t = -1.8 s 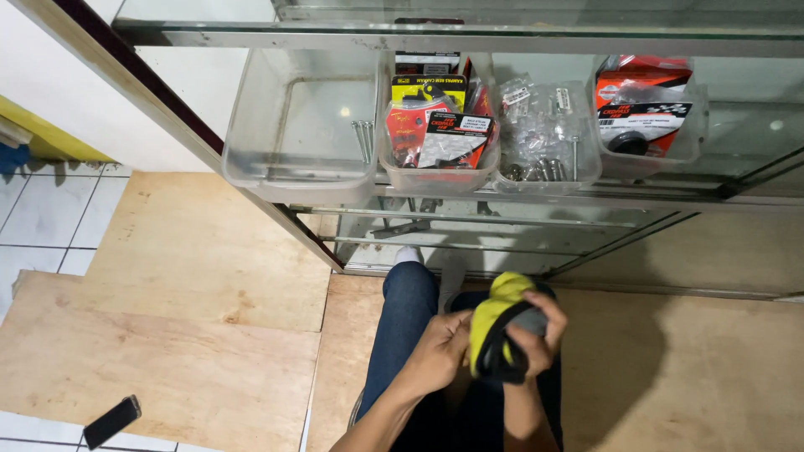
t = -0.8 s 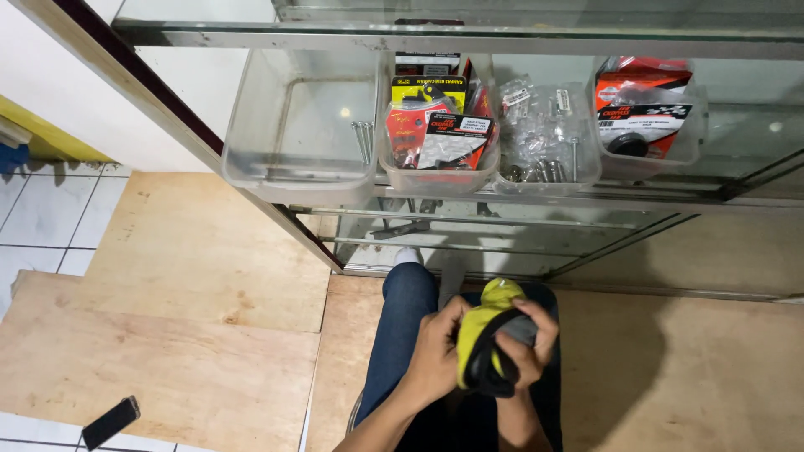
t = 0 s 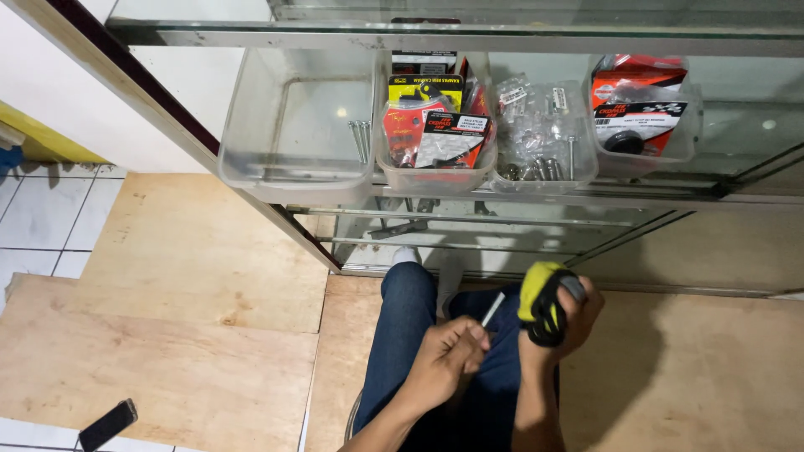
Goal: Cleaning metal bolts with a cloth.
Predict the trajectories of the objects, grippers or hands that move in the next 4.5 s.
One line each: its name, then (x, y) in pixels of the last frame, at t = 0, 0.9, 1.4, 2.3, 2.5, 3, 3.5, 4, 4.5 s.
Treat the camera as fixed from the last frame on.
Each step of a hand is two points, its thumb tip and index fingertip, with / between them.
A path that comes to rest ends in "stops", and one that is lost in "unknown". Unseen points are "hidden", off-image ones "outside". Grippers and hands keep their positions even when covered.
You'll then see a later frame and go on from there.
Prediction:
yellow and grey cloth: (546, 303) (530, 313) (516, 321) (565, 298) (512, 294) (514, 307) (545, 296) (519, 291) (523, 286)
silver metal bolt: (492, 310) (492, 320) (472, 321) (478, 309) (474, 325) (450, 290) (478, 320) (464, 305) (468, 309)
left hand: (479, 330)/(482, 348) (476, 331)/(473, 351) (475, 322)/(479, 319) (464, 319)/(464, 313) (474, 331)/(472, 322) (449, 301)/(456, 285) (476, 341)/(480, 343) (463, 324)/(468, 331) (467, 331)/(473, 335)
right hand: (535, 293)/(551, 289) (521, 299)/(531, 296) (508, 315)/(515, 314) (548, 301)/(572, 283) (502, 315)/(520, 281) (502, 306)/(512, 286) (539, 288)/(555, 280) (509, 286)/(521, 275) (512, 283)/(523, 271)

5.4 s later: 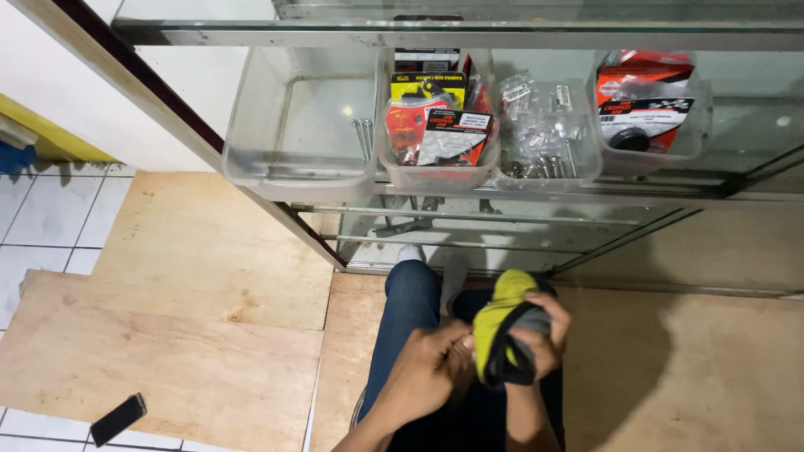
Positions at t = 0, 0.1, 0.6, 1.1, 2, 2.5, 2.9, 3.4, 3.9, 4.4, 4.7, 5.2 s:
yellow and grey cloth: (509, 328) (530, 315) (537, 304) (533, 313) (541, 303) (540, 301) (521, 316) (527, 317) (520, 317) (542, 305) (501, 313) (511, 314)
silver metal bolt: (486, 330) (488, 332) (501, 333) (498, 308) (508, 327) (506, 325) hidden hidden hidden (512, 302) (492, 265) (495, 282)
left hand: (470, 337)/(470, 340) (478, 348)/(475, 359) (491, 348)/(490, 361) (492, 324)/(494, 333) (495, 337)/(494, 351) (491, 330)/(491, 352) (487, 320)/(489, 340) (492, 322)/(492, 340) (489, 329)/(502, 315) (498, 323)/(505, 320) (480, 293)/(488, 289) (491, 312)/(493, 313)
right hand: (497, 329)/(502, 330) (495, 331)/(500, 330) (524, 294)/(541, 293) (529, 301)/(542, 305) (528, 301)/(547, 304) (529, 298)/(546, 295) (517, 314)/(524, 311) (504, 312)/(523, 310) (511, 309)/(519, 305) (528, 300)/(544, 294) (503, 306)/(507, 299) (513, 309)/(514, 305)

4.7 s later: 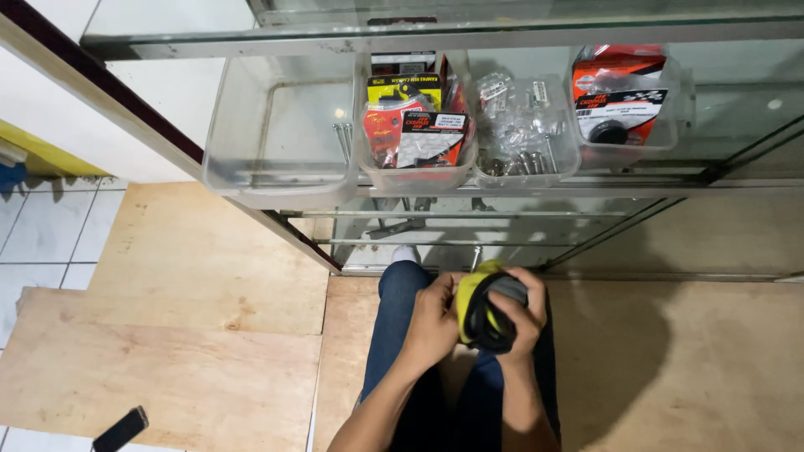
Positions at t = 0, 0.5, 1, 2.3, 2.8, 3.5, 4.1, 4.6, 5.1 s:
yellow and grey cloth: (487, 308) (497, 308) (518, 286) (516, 286) (495, 318) (497, 324) (486, 336) (517, 317) (518, 298)
silver metal bolt: (476, 260) (480, 277) (483, 294) (480, 289) (481, 281) (490, 284) (487, 279) (480, 293) (491, 316)
left hand: (465, 288)/(474, 284) (475, 306)/(478, 308) (474, 316)/(478, 318) (470, 306)/(476, 316) (468, 308)/(479, 311) (475, 317)/(479, 318) (471, 307)/(475, 302) (470, 308)/(473, 323) (475, 326)/(474, 346)
right hand: (489, 300)/(493, 293) (499, 303)/(499, 299) (508, 291)/(520, 281) (510, 285)/(516, 282) (486, 318)/(493, 316) (484, 321)/(493, 317) (482, 349)/(487, 339) (526, 304)/(525, 303) (513, 293)/(521, 293)

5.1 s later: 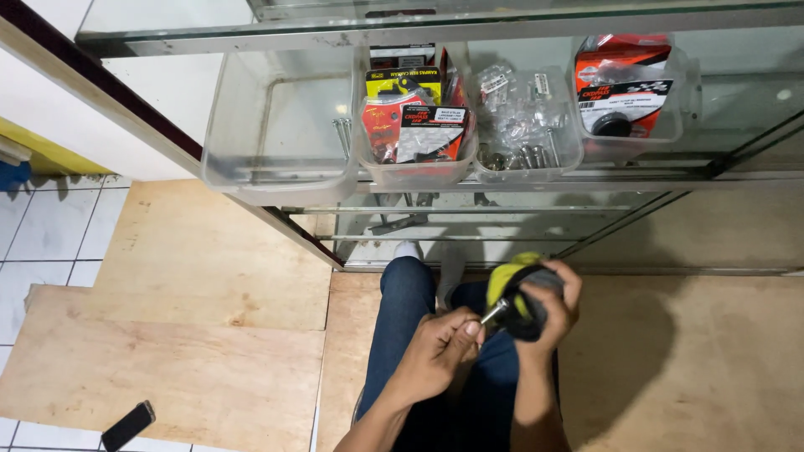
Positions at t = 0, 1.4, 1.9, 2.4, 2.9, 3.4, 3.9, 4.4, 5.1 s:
yellow and grey cloth: (520, 295) (502, 262) (501, 262) (502, 260) (506, 258) (503, 258) (506, 256) (509, 257) (535, 316)
left hand: (476, 323)/(475, 343) (565, 133)/(549, 117) (552, 128)/(535, 111) (325, 162)/(316, 161) (322, 164)/(322, 169) (325, 151)/(308, 144) (351, 142)/(341, 144) (312, 136)/(307, 127) (437, 279)/(438, 285)
right hand: (515, 290)/(523, 290) (511, 267)/(509, 254) (507, 268)/(506, 254) (504, 268)/(504, 253) (507, 270)/(507, 250) (504, 269)/(507, 250) (505, 266)/(508, 250) (508, 268)/(509, 250) (590, 310)/(557, 264)

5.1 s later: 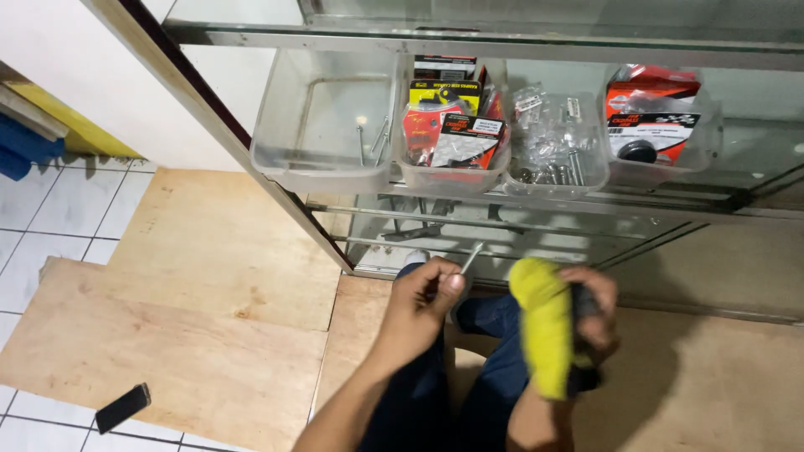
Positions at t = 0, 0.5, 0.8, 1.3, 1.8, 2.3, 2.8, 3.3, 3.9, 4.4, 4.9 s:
yellow and grey cloth: (550, 326) (550, 288) (519, 326) (555, 312) (565, 294) (559, 282) (547, 286) (549, 294) (563, 289) (569, 289) (552, 303)
silver metal bolt: (470, 260) (513, 306) (506, 281) (502, 282) (508, 289) (517, 301) (519, 307) (523, 314) (527, 315) (529, 321) (524, 316)
left hand: (461, 280)/(460, 287) (499, 329)/(501, 340) (493, 302)/(499, 310) (492, 302)/(493, 314) (499, 311)/(507, 324) (508, 328)/(516, 338) (505, 332)/(509, 341) (509, 338)/(508, 351) (513, 334)/(511, 349) (512, 339)/(513, 356) (510, 333)/(508, 352)
right hand: (606, 324)/(575, 280) (541, 284)/(555, 281) (545, 320)/(560, 297) (564, 296)/(571, 295) (558, 285)/(572, 278) (550, 277)/(564, 267) (539, 283)/(549, 277) (546, 291)/(556, 291) (550, 282)/(565, 278) (562, 280)/(573, 283) (567, 309)/(561, 311)

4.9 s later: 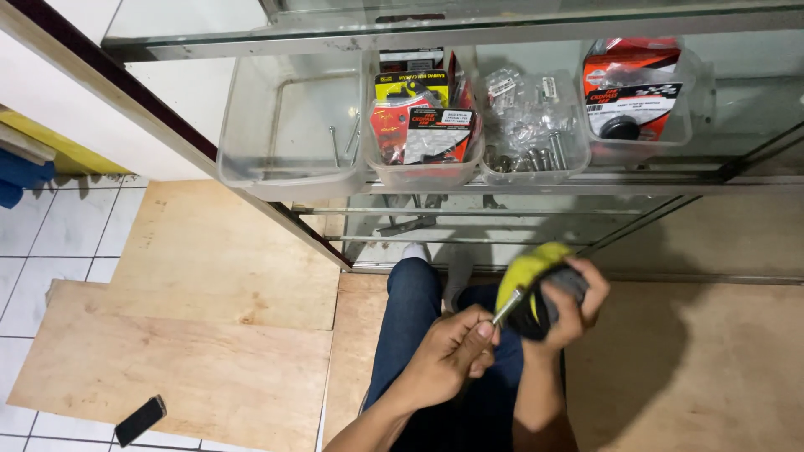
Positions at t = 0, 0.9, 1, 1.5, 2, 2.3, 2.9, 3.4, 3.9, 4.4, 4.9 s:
yellow and grey cloth: (538, 290) (519, 312) (530, 291) (523, 305) (526, 313) (549, 308) (556, 315) (562, 347) (549, 291) (548, 287) (564, 295)
silver metal bolt: (506, 308) (498, 275) (495, 292) (493, 293) (502, 287) (487, 287) (506, 302) (493, 297) (490, 303) (493, 300) (500, 300)
left hand: (492, 327)/(492, 346) (487, 311)/(487, 339) (487, 316)/(490, 341) (483, 320)/(481, 326) (489, 317)/(488, 339) (476, 306)/(482, 328) (493, 323)/(496, 346) (482, 316)/(486, 331) (489, 330)/(489, 332) (489, 326)/(485, 329) (485, 320)/(489, 331)
right hand: (553, 295)/(548, 297) (534, 305)/(536, 277) (547, 285)/(544, 263) (534, 308)/(528, 311) (544, 310)/(549, 288) (546, 285)/(547, 281) (538, 309)/(559, 283) (503, 312)/(506, 310) (544, 279)/(558, 275) (536, 277)/(557, 270) (551, 275)/(569, 269)

